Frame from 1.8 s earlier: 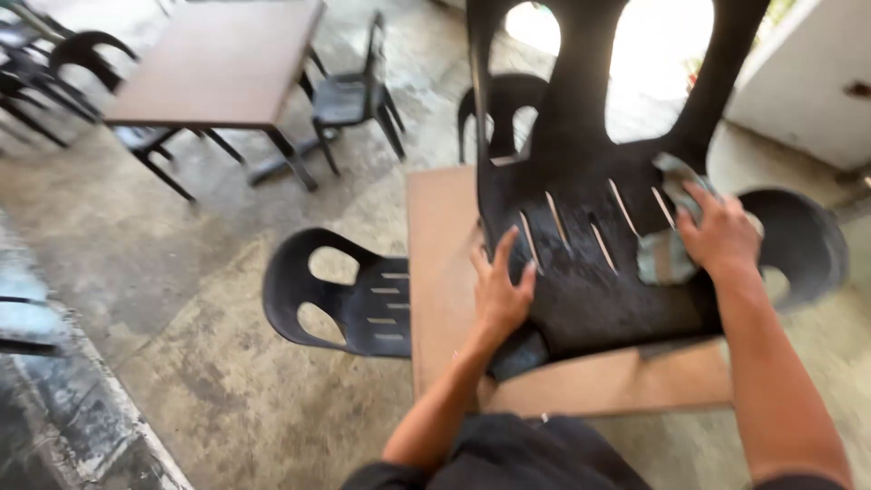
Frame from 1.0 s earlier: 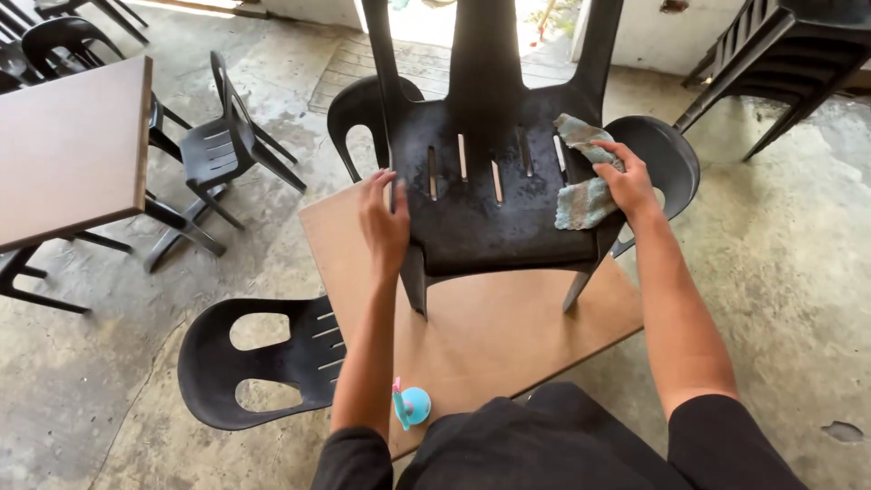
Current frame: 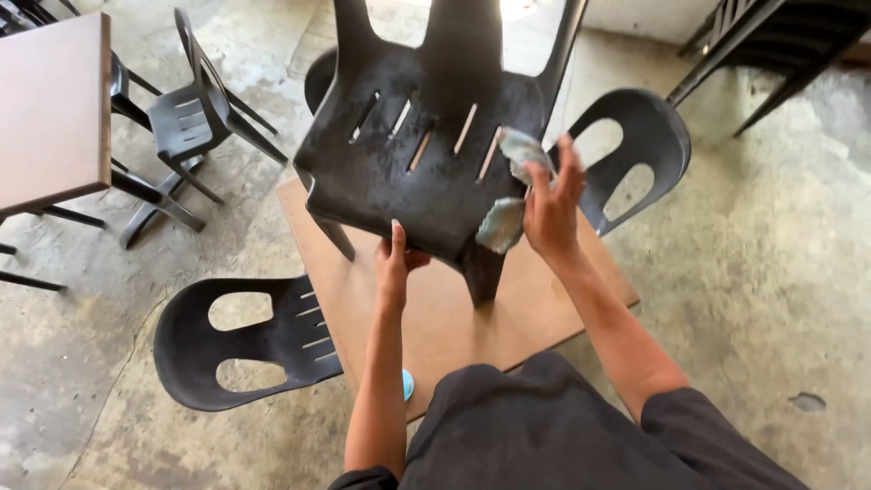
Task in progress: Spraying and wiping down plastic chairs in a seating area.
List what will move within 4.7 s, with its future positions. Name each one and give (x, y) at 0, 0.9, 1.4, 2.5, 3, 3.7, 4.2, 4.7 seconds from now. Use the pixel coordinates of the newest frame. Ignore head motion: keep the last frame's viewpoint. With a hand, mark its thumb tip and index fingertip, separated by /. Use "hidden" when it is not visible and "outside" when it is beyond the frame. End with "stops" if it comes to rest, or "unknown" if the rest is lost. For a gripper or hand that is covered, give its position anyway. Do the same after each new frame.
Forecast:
black plastic chair: (429, 122) (404, 125) (406, 124) (435, 143) (524, 134) (497, 142) (488, 139) (412, 145)
blue-grey cleaning cloth: (514, 191) (470, 117) (462, 160) (501, 162) (521, 187) (508, 244) (526, 239) (539, 277)
left hand: (395, 226)/(410, 233) (385, 230)/(411, 212) (346, 196)/(349, 179) (374, 89)/(378, 99) (516, 88)/(504, 94) (513, 117)/(480, 91) (485, 136)/(488, 105) (366, 136)/(358, 104)
right hand: (526, 182)/(516, 169) (481, 140)/(474, 112) (491, 165)/(468, 156) (504, 153)/(497, 146) (527, 204)/(521, 186) (515, 210)/(507, 195) (536, 219)/(535, 206) (559, 243)/(555, 233)

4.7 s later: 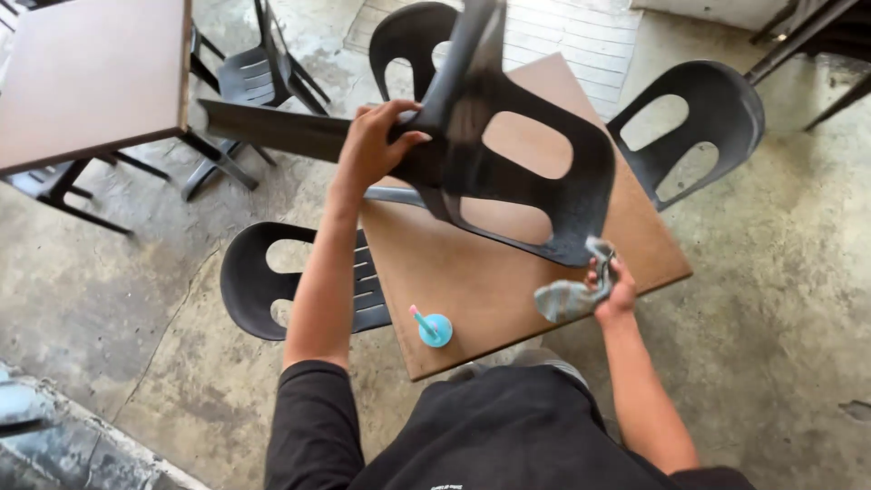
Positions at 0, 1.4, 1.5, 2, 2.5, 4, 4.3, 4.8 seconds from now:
black plastic chair: (470, 150) (418, 129) (417, 127) (434, 136) (435, 129) (456, 178) stops
blue-grey cleaning cloth: (578, 289) (459, 228) (490, 228) (456, 210) (508, 227) (559, 344) (552, 344) (553, 339)
blue and pink spray bottle: (434, 329) (434, 329) (434, 329) (434, 329) (434, 329) (493, 318) (494, 316) (478, 316)
left hand: (423, 138)/(420, 105) (402, 109)/(384, 85) (404, 111)/(383, 83) (417, 131)/(400, 87) (418, 140)/(394, 95) (505, 322)/(513, 298) (508, 318)/(514, 303) (501, 307)/(506, 289)
right hand: (602, 255)/(599, 244) (474, 226)/(469, 217) (508, 232)/(505, 227) (460, 216)/(466, 223) (514, 246)/(506, 226) (576, 352)/(570, 339) (568, 354)/(561, 341) (567, 343)/(562, 336)

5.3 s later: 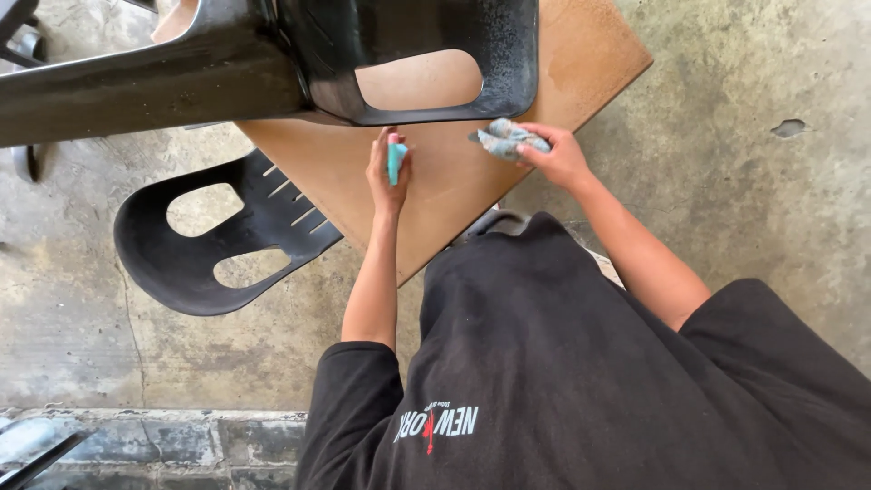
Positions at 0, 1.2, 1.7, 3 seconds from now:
black plastic chair: (320, 41) (401, 35) outside outside
blue-grey cleaning cloth: (506, 139) (542, 104) (521, 99) outside
blue and pink spray bottle: (396, 161) (440, 143) stops
left hand: (414, 147)/(394, 126) (524, 150)/(523, 128) (501, 117)/(502, 111) (495, 139)/(489, 111)
right hand: (517, 153)/(517, 128) (544, 138)/(534, 117) (512, 117)/(513, 98) outside

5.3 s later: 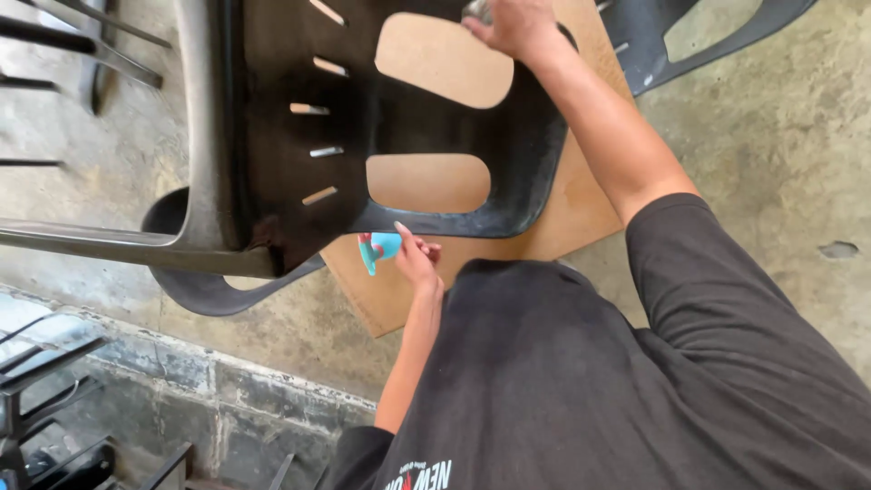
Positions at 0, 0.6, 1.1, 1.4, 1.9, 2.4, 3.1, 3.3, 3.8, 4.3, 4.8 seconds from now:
black plastic chair: (357, 120) (417, 113) (591, 120) (698, 160) (741, 197) (735, 221) (652, 258) (654, 257) (674, 260) (682, 257) (629, 242)
blue-grey cleaning cloth: (478, 11) (569, 91) (662, 245) (706, 300) (701, 327) (688, 347) (677, 346) (678, 344) (700, 317) (589, 262) (577, 271)
left hand: (395, 229)/(417, 247) (418, 213)/(427, 208) (487, 185)/(497, 190) (570, 176)/(576, 173) (613, 184)/(624, 184) (607, 189)/(619, 184) (583, 231)/(579, 228) (576, 240)/(580, 218) (592, 253)/(584, 251) (572, 250)/(609, 238) (535, 266)/(548, 247)
right hand: (469, 17)/(499, 5) (556, 79)/(567, 69) (666, 231)/(677, 226) (716, 285)/(731, 286) (717, 313)/(736, 320) (703, 336)/(720, 342) (691, 338)/(692, 340) (691, 332)/(694, 330) (690, 320)/(696, 308) (595, 265)/(613, 237) (579, 306)/(565, 271)

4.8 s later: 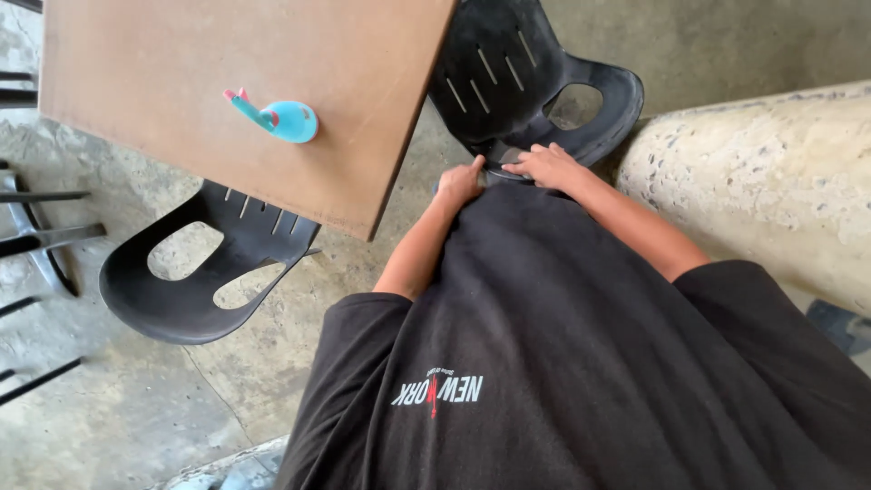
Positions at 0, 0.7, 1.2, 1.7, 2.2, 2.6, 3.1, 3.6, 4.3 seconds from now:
black plastic chair: (524, 102) (501, 90) (500, 94) outside stops
blue-grey cleaning cloth: (513, 159) (501, 144) (506, 152) (355, 122) (296, 170) (264, 184) (147, 215) (95, 202) (126, 157)
blue and pink spray bottle: (283, 120) (283, 120) (283, 120) (283, 120) (274, 145) (250, 176) (122, 208) (68, 190) (109, 137)
left hand: (483, 187)/(479, 165) (471, 186)/(470, 166) (456, 237)/(453, 232) (401, 263)/(397, 256) (292, 359)/(289, 350) (231, 345)/(233, 336) (81, 258)/(80, 245) (95, 214)/(85, 183) (92, 103)/(105, 112)
right hand: (540, 183)/(505, 167) (529, 156)/(496, 159) (514, 175)/(500, 153) (325, 123)/(312, 51) (283, 151)/(266, 143) (254, 157)/(253, 143) (137, 196)/(144, 181) (88, 186)/(96, 170) (137, 144)/(142, 141)

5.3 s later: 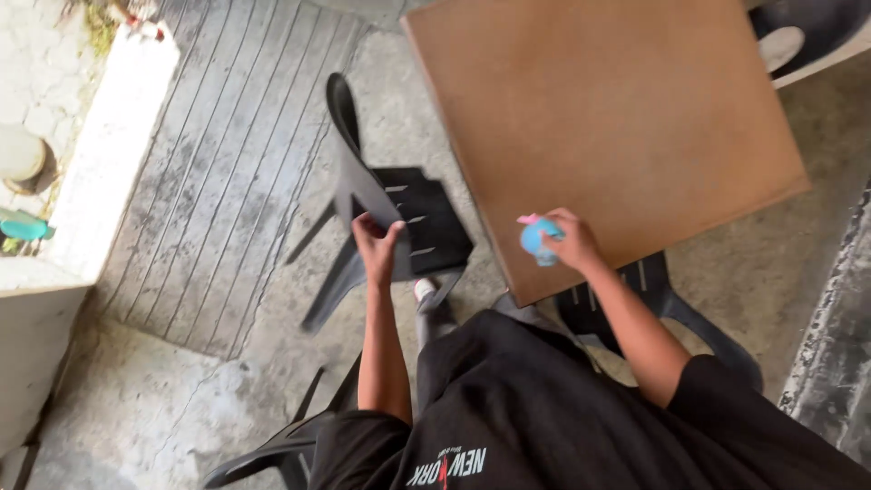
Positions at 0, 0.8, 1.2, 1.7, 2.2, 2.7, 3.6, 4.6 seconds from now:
blue-grey cleaning cloth: (547, 253) (639, 145) (759, 20) (772, 42) outside outside outside outside
blue and pink spray bottle: (540, 237) (620, 129) outside (741, 24) outside outside outside (787, 80)
black plastic chair: (388, 218) hidden outside hidden outside outside outside outside
left hand: (403, 222)/(372, 213) (787, 297)/(783, 214) outside unknown
right hand: (544, 238)/(543, 222) (636, 115)/(625, 103) outside outside outside outside outside outside

